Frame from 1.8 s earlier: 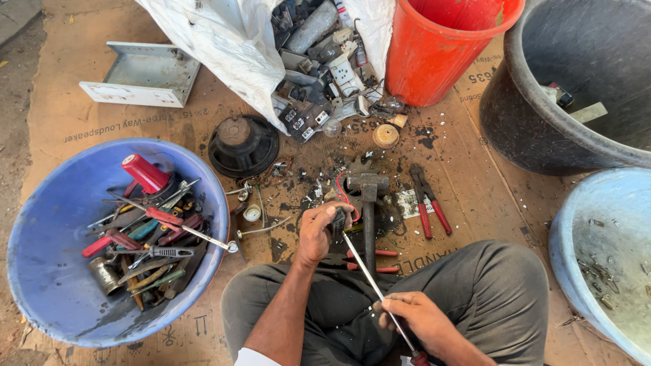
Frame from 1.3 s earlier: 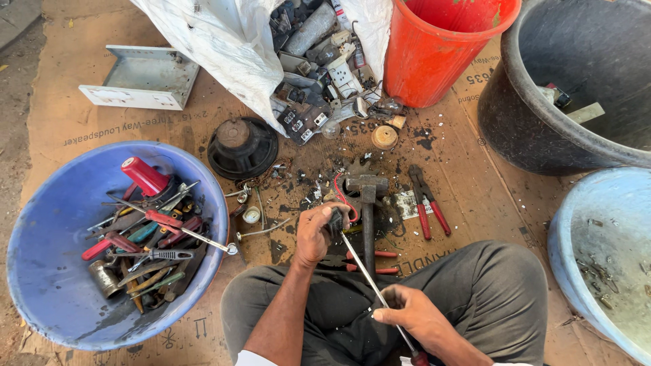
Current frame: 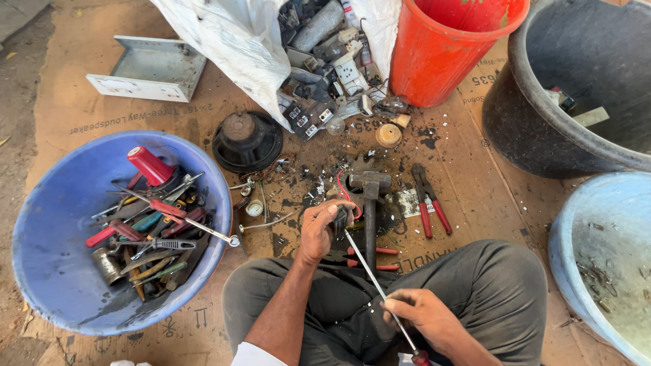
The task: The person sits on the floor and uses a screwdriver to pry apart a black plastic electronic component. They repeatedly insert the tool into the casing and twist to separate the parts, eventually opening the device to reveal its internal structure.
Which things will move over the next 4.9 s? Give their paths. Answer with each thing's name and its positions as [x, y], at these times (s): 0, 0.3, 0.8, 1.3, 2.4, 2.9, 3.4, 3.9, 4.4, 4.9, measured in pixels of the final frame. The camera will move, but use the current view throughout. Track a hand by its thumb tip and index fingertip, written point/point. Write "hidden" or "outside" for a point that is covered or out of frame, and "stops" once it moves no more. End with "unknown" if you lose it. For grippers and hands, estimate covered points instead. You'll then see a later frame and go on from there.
long screwdriver with red and blue handle: [388, 306] [390, 311] [391, 315] [394, 318] [387, 313] [385, 312] stops
black perforated plastic component: [339, 219] [339, 223] [339, 230] [341, 232] [330, 227] stops
left hand: [333, 207]/[352, 207] [330, 212]/[351, 212] [329, 216]/[350, 215] [333, 218]/[355, 221] [321, 213]/[343, 214] [320, 212]/[341, 212] [325, 208]/[343, 211] [318, 210]/[341, 211] stops
right hand: [388, 304]/[386, 313] [389, 310]/[389, 313] [389, 320]/[391, 324] [396, 319]/[390, 323] [373, 319]/[386, 317] [377, 316]/[385, 317] [372, 311]/[388, 308] [378, 308]/[372, 316] stops

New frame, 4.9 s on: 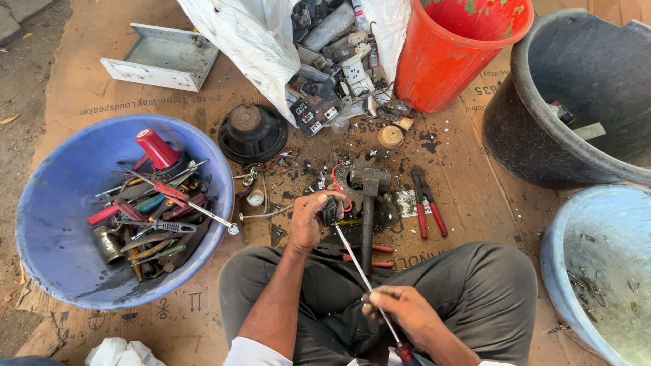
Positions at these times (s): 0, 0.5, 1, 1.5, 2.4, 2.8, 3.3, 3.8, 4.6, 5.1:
black perforated plastic component: [329, 209] [330, 211] [331, 211] [325, 207] [336, 212] [340, 214] stops
short red wire: [337, 183] [339, 183] [339, 185] [343, 203] [344, 188] stops
left hand: [322, 196]/[343, 199] [324, 197]/[345, 200] [325, 197]/[345, 200] [310, 184]/[333, 188] [330, 196]/[350, 202] [333, 201]/[353, 206] [335, 201]/[354, 206] [329, 200]/[349, 203] [333, 202]/[353, 204] [335, 202]/[353, 205]
right hand: [373, 296]/[367, 302] [373, 296]/[366, 303] [371, 298]/[370, 305] [368, 300]/[363, 305] [370, 295]/[363, 299] [374, 295]/[369, 301] [375, 303]/[372, 309] [371, 309]/[374, 305] [370, 308]/[385, 308] [369, 306]/[382, 309]

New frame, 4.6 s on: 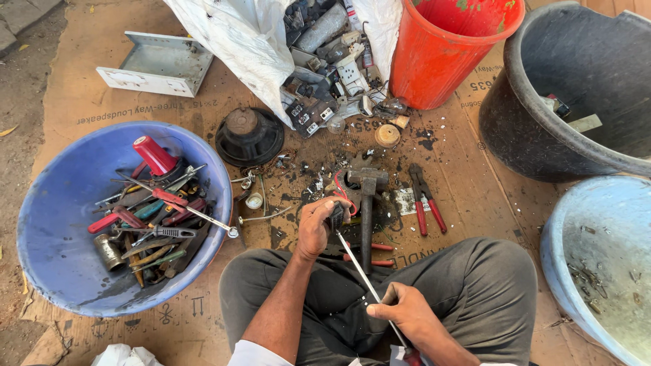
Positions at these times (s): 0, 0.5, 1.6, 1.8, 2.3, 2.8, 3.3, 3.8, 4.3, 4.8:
black perforated plastic component: [336, 216] [337, 216] [337, 216] [336, 216] [336, 215] [336, 217] [329, 208] [340, 222] [344, 218] [316, 203]
short red wire: [342, 189] [343, 191] [343, 191] [340, 191] [339, 190] [339, 190] [306, 180] [351, 210] [343, 204] [336, 198]
left hand: [329, 204]/[348, 205] [330, 204]/[349, 207] [330, 205]/[349, 207] [329, 205]/[349, 207] [329, 204]/[348, 207] [329, 205]/[348, 206] [333, 204]/[338, 194] [329, 201]/[345, 196] [337, 198]/[350, 196] [292, 179]/[320, 178]
right hand: [369, 309]/[384, 309] [368, 307]/[381, 309] [377, 309]/[376, 309] [375, 311]/[382, 314] [374, 312]/[382, 317] [374, 313]/[387, 316] [384, 307]/[383, 302] [355, 246]/[358, 235] [348, 231]/[348, 229] [349, 269]/[359, 266]

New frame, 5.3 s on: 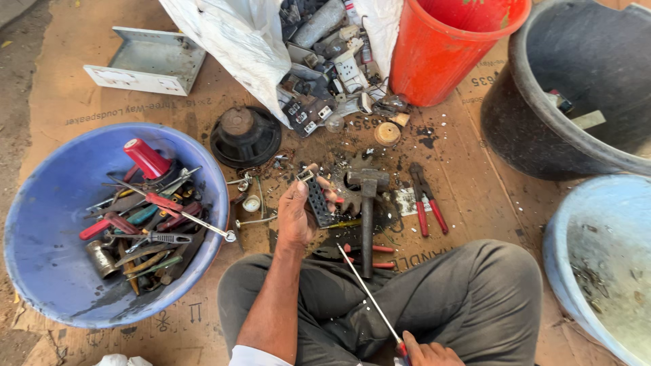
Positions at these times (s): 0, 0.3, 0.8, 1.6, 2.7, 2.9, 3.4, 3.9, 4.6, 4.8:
long screwdriver with red and blue handle: [378, 309] [413, 299] [370, 182] outside [385, 303] [384, 303] [383, 298] [386, 301] [395, 275] [397, 271]
black perforated plastic component: [315, 199] [312, 201] [333, 219] [321, 200] [310, 202] [309, 202] [313, 200] stops
short red wire: [336, 199] [328, 196] [358, 226] hidden hidden hidden hidden hidden hidden hidden
left hand: [301, 183]/[316, 168] [295, 181]/[319, 174] [321, 194]/[349, 201] [307, 177]/[330, 179] [289, 178]/[316, 190] [286, 179]/[315, 190] [294, 178]/[320, 187] [295, 182]/[323, 194] [298, 179]/[321, 189] [302, 180]/[326, 193]
right hand: [408, 355]/[410, 332] [437, 356]/[431, 322] [364, 251]/[370, 222] outside [414, 358]/[405, 344] [411, 352]/[403, 334] [409, 346]/[403, 329] [414, 341]/[405, 338] [426, 315]/[438, 291] [423, 311]/[436, 276]

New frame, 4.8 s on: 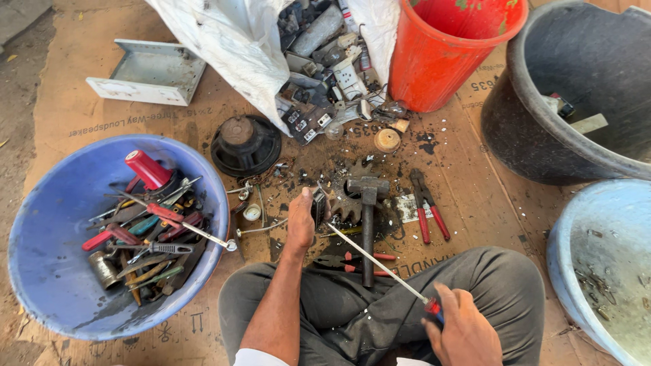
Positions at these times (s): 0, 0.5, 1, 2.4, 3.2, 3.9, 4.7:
long screwdriver with red and blue handle: [400, 280] [395, 288] [396, 293] [383, 308] stops
black perforated plastic component: [318, 207] [315, 208] [320, 210] [329, 215] stops
left hand: [303, 188]/[326, 200] [299, 190]/[326, 205] [306, 190]/[330, 203] [314, 193]/[339, 209] [319, 195]/[342, 208] [319, 195]/[342, 209] [310, 192]/[336, 203]
right hand: [426, 321]/[439, 285] [399, 299]/[407, 296] [392, 296]/[397, 300] [373, 305]/[380, 301] [363, 302]/[377, 298] [370, 292]/[366, 297] [371, 291]/[365, 295]

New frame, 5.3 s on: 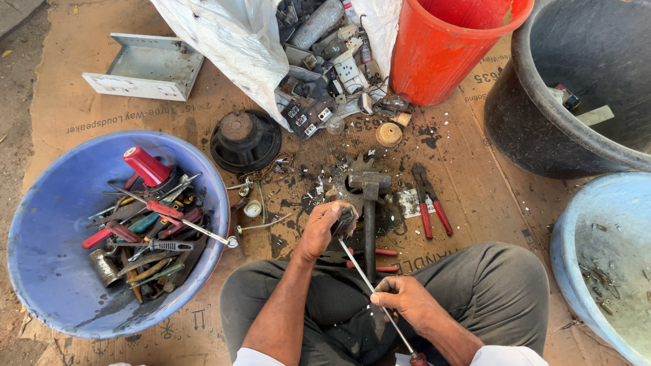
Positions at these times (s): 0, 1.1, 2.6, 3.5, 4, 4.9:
long screwdriver with red and blue handle: [386, 311] [369, 313] [372, 297] [398, 305] [396, 288] [413, 268]
black perforated plastic component: [343, 222] [327, 215] [308, 206] [320, 207] [317, 208] [314, 212]
left hand: [338, 203]/[355, 218] [315, 196]/[339, 209] [291, 190]/[319, 199] [305, 186]/[329, 203] [303, 186]/[327, 204] [303, 185]/[323, 204]
right hand: [372, 297]/[377, 301] [389, 358]/[384, 350] [401, 349]/[407, 330] [424, 325]/[420, 345] [423, 322]/[441, 308] [441, 289]/[444, 278]

